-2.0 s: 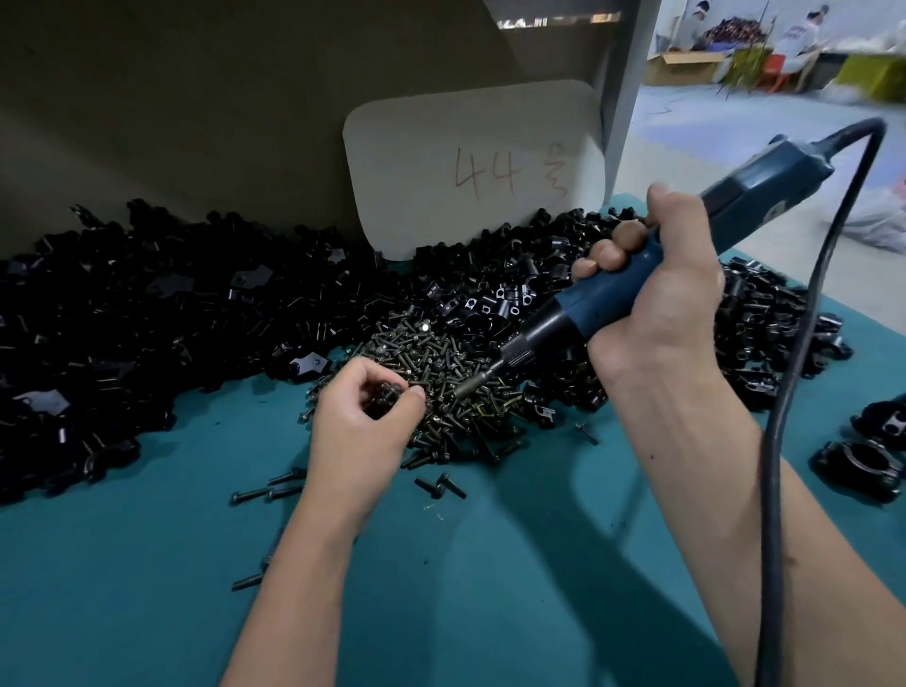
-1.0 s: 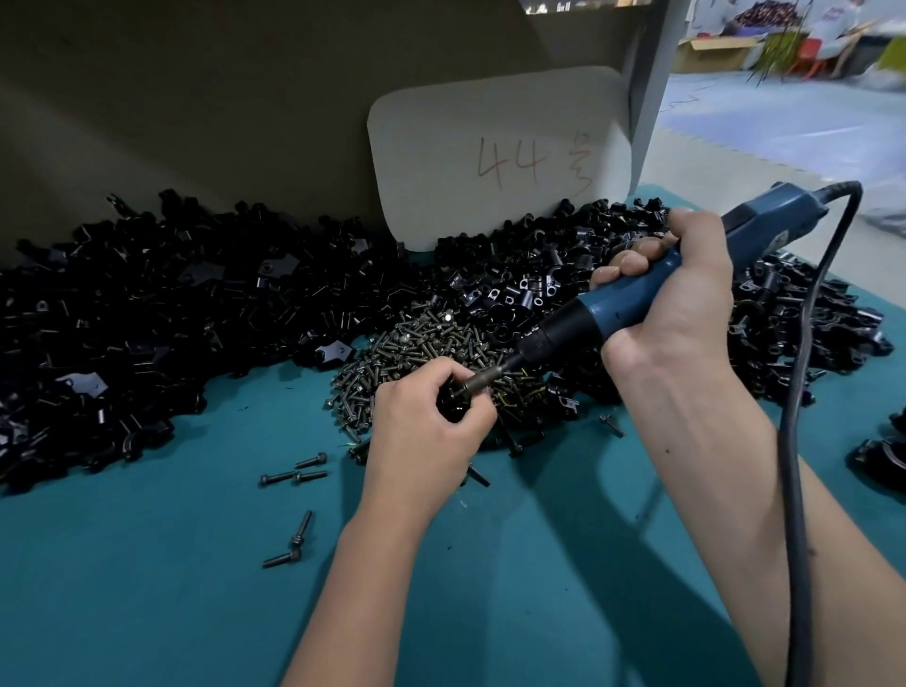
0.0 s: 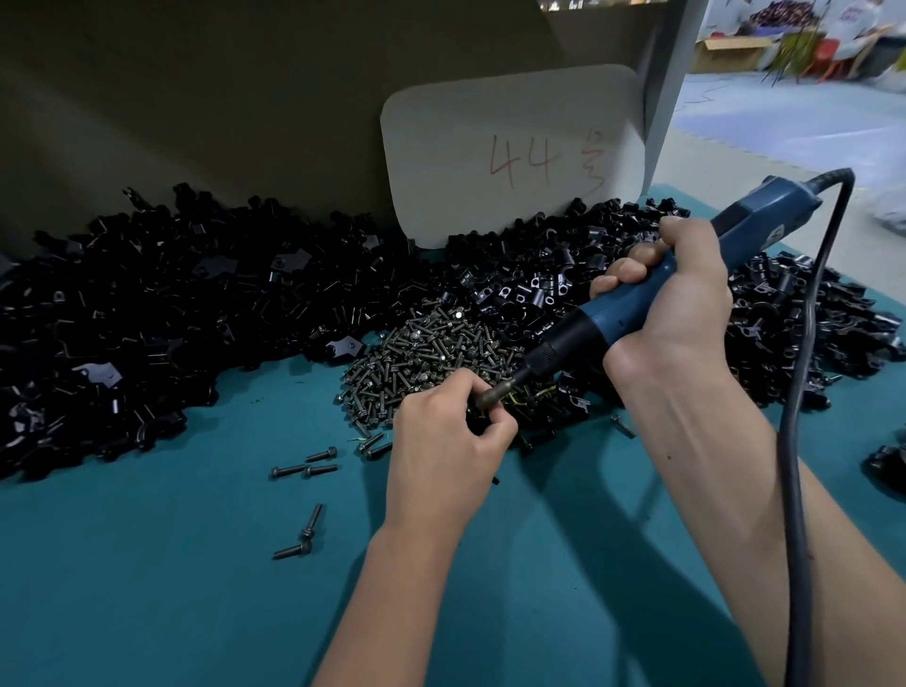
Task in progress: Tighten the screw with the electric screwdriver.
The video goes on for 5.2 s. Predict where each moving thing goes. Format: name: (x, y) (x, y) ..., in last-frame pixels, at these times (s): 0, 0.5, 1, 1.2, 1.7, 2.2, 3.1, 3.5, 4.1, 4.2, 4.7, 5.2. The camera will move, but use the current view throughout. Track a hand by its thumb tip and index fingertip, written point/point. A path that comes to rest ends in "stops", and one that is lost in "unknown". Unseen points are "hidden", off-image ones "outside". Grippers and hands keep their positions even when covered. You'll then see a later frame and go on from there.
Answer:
blue corded electric screwdriver: (654, 286) (654, 278) (648, 277) (653, 268) (670, 275) (694, 267) (670, 307) (701, 310) (688, 307) (684, 308) (690, 305) (684, 290)
black plastic clamp with screw: (476, 415) (475, 417) (471, 418) (470, 417) (484, 411) (467, 391) (468, 392) (394, 363) (477, 404) (479, 407) (478, 402) (479, 399)
left hand: (491, 406)/(488, 416) (490, 409)/(487, 418) (487, 408)/(484, 417) (488, 407)/(484, 418) (503, 401)/(501, 401) (446, 337)/(467, 379) (464, 355)/(471, 387) (386, 330)/(399, 350) (549, 408)/(498, 391) (548, 415)/(501, 394) (535, 385)/(495, 398) (512, 362)/(493, 395)
right hand: (644, 226)/(660, 249) (637, 219)/(652, 244) (635, 217)/(649, 243) (635, 210)/(650, 231) (652, 222)/(671, 243) (734, 166)/(720, 210) (687, 231)/(695, 266) (782, 221)/(743, 267) (749, 212)/(721, 261) (744, 210)/(716, 263) (724, 231)/(726, 263) (815, 213)/(718, 246)

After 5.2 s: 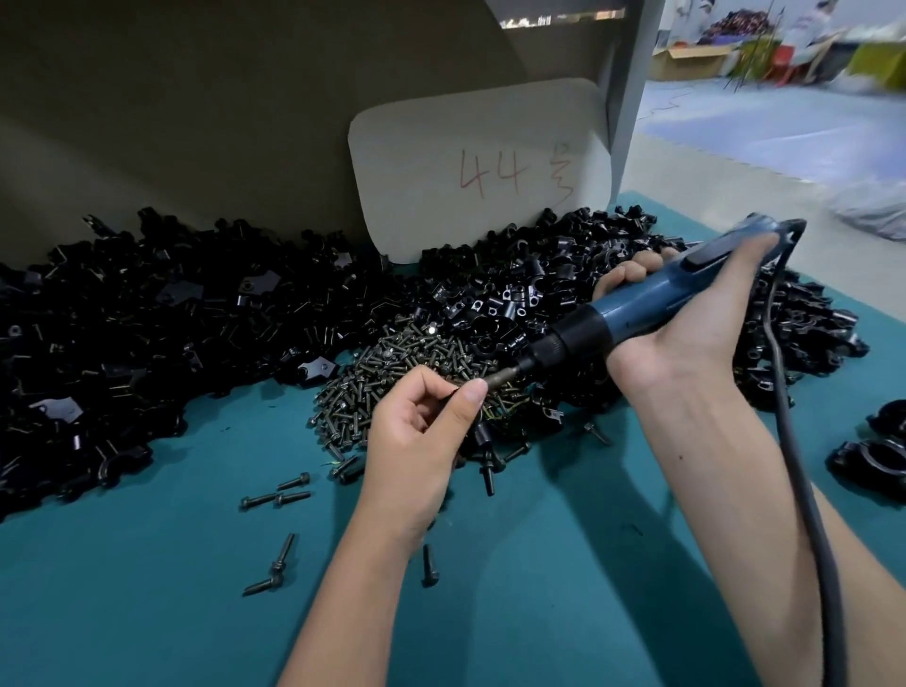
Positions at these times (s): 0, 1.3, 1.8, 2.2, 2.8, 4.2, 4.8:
blue corded electric screwdriver: (646, 299) (663, 278) (668, 279) (669, 280) (674, 276) (645, 276) (640, 291)
black plastic clamp with screw: (447, 418) (469, 413) (476, 415) (474, 421) (479, 422) (466, 423) (460, 427)
left hand: (479, 379)/(461, 412) (508, 373)/(482, 418) (519, 394)/(508, 420) (521, 400)/(504, 443) (527, 395)/(488, 438) (507, 398)/(493, 453) (500, 404)/(460, 445)
right hand: (763, 221)/(674, 255) (740, 204)/(699, 225) (730, 192)/(669, 216) (729, 194)/(693, 237) (729, 185)/(695, 235) (667, 202)/(684, 223) (738, 194)/(693, 226)

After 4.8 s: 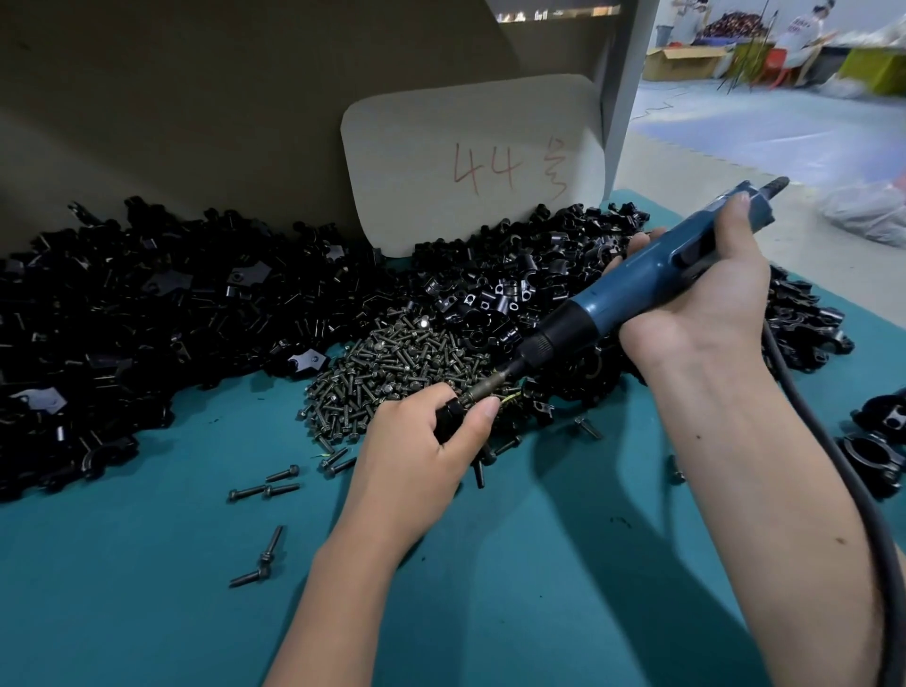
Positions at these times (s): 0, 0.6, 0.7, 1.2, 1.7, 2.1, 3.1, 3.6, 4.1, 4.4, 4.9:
blue corded electric screwdriver: (631, 286) (621, 285) (633, 283) (640, 261) (630, 260) (627, 256) (567, 298) (559, 294) (572, 302) (612, 301) (634, 308)
black plastic clamp with screw: (450, 421) (441, 419) (455, 425) (459, 420) (450, 420) (441, 418) (390, 430) (377, 430) (392, 430) (419, 409) (433, 404)
left hand: (490, 398)/(451, 438) (488, 395)/(446, 436) (500, 403)/(458, 437) (507, 396)/(468, 436) (499, 396)/(465, 438) (488, 391)/(455, 442) (421, 414)/(434, 434) (409, 413)/(422, 433) (427, 415)/(439, 432) (454, 389)/(456, 405) (492, 414)/(450, 342)
right hand: (729, 190)/(684, 222) (726, 209)/(633, 246) (728, 204)/(642, 248) (722, 175)/(636, 212) (684, 172)/(638, 200) (673, 174)/(635, 200) (643, 255)/(583, 245) (630, 247)/(574, 248) (643, 248)/(591, 259) (697, 223)/(622, 254) (632, 244)/(648, 264)

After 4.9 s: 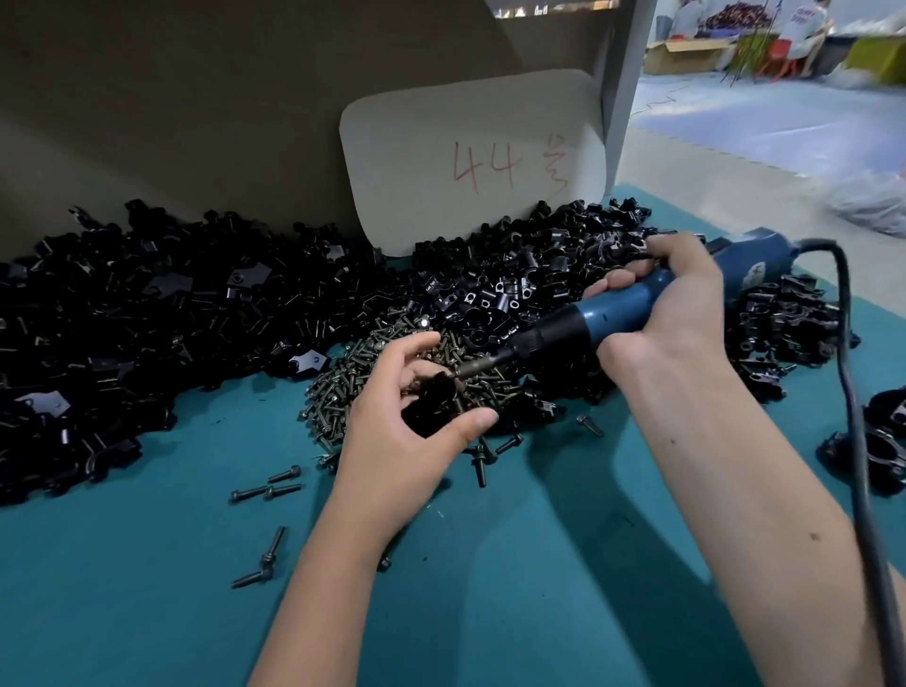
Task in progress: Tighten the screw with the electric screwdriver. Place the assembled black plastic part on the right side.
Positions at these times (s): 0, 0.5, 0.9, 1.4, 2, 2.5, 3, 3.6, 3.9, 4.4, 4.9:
blue corded electric screwdriver: (634, 305) (621, 302) (613, 308) (611, 310) (623, 313) (568, 312) (560, 330) (570, 334) (562, 333) (552, 343) (498, 362)
black plastic clamp with screw: (432, 404) (437, 429) (439, 434) (431, 425) (382, 401) (389, 400) (390, 401) (391, 401) (391, 402) (397, 403) (420, 403)
left hand: (492, 413)/(448, 342) (495, 422)/(427, 453) (469, 430)/(422, 454) (473, 420)/(445, 419) (418, 368)/(424, 398) (419, 364)/(430, 395) (424, 363)/(433, 395) (424, 364)/(435, 396) (427, 364)/(436, 395) (430, 362)/(442, 398) (452, 362)/(470, 396)
right hand: (632, 240)/(648, 260) (621, 244)/(645, 264) (612, 246)/(638, 265) (619, 245)/(640, 271) (684, 220)/(666, 264) (531, 276)/(611, 257) (543, 282)/(597, 294) (552, 286)/(600, 296) (541, 283)/(602, 286) (533, 293)/(585, 303) (503, 296)/(512, 298)

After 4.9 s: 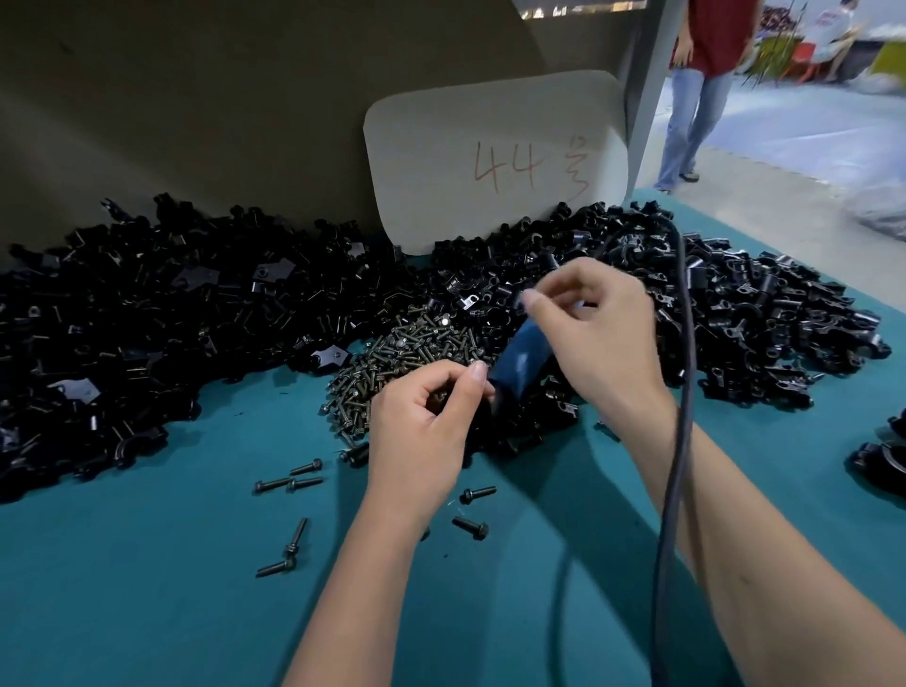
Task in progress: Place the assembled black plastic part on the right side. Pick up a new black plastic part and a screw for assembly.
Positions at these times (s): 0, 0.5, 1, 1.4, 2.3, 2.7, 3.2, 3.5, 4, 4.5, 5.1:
blue corded electric screwdriver: (521, 363) (502, 398) stops
black plastic clamp with screw: (444, 401) (448, 400) (449, 383) (437, 383) (439, 378) (437, 378) (439, 377) (441, 379) (441, 377) (438, 379) (426, 373)
left hand: (477, 360)/(494, 395) (440, 339)/(462, 370) (467, 381)/(452, 356) (456, 377)/(447, 357) (456, 372)/(447, 365) (458, 369)/(444, 364) (445, 372)/(442, 366) (446, 369)/(443, 365) (446, 366)/(443, 362) (449, 369)/(446, 365) (467, 377)/(445, 348)
right hand: (528, 296)/(537, 299) (456, 366)/(451, 359) (461, 338)/(472, 358) (452, 342)/(472, 364) (446, 332)/(480, 369) (448, 333)/(482, 370) (458, 354)/(450, 349) (456, 346)/(460, 355) (457, 326)/(472, 364) (447, 341)/(467, 367) (451, 317)/(502, 373)

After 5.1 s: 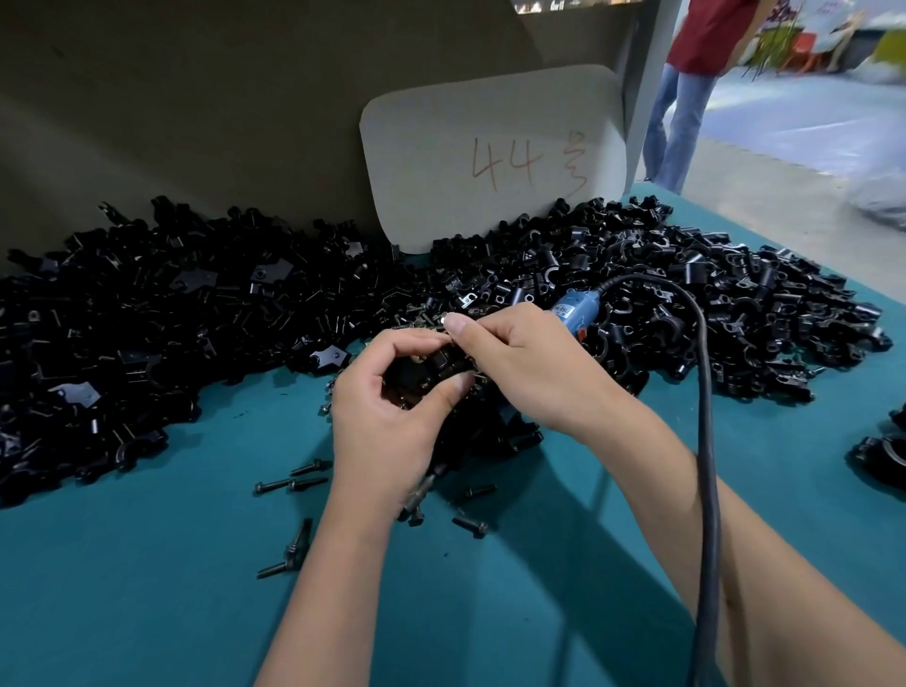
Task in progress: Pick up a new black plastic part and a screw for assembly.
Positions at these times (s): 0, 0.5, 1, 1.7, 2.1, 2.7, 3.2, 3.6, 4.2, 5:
black plastic clamp with screw: (425, 373) (441, 373) (429, 369) (433, 374) (434, 374) (438, 375) (433, 373) (422, 368) (436, 368) (363, 356)
left hand: (466, 376)/(443, 347) (433, 334)/(457, 358) (418, 333)/(445, 347) (419, 336)/(440, 343) (421, 337)/(442, 346) (429, 337)/(448, 347) (422, 331)/(448, 349) (447, 343)/(442, 338) (424, 328)/(435, 355) (401, 335)/(354, 334)
right hand: (448, 316)/(500, 371) (451, 316)/(478, 360) (447, 341)/(433, 336) (446, 339)/(447, 353) (452, 317)/(468, 359) (449, 325)/(470, 357) (443, 316)/(476, 355) (455, 324)/(488, 352) (445, 308)/(483, 355) (487, 333)/(577, 307)

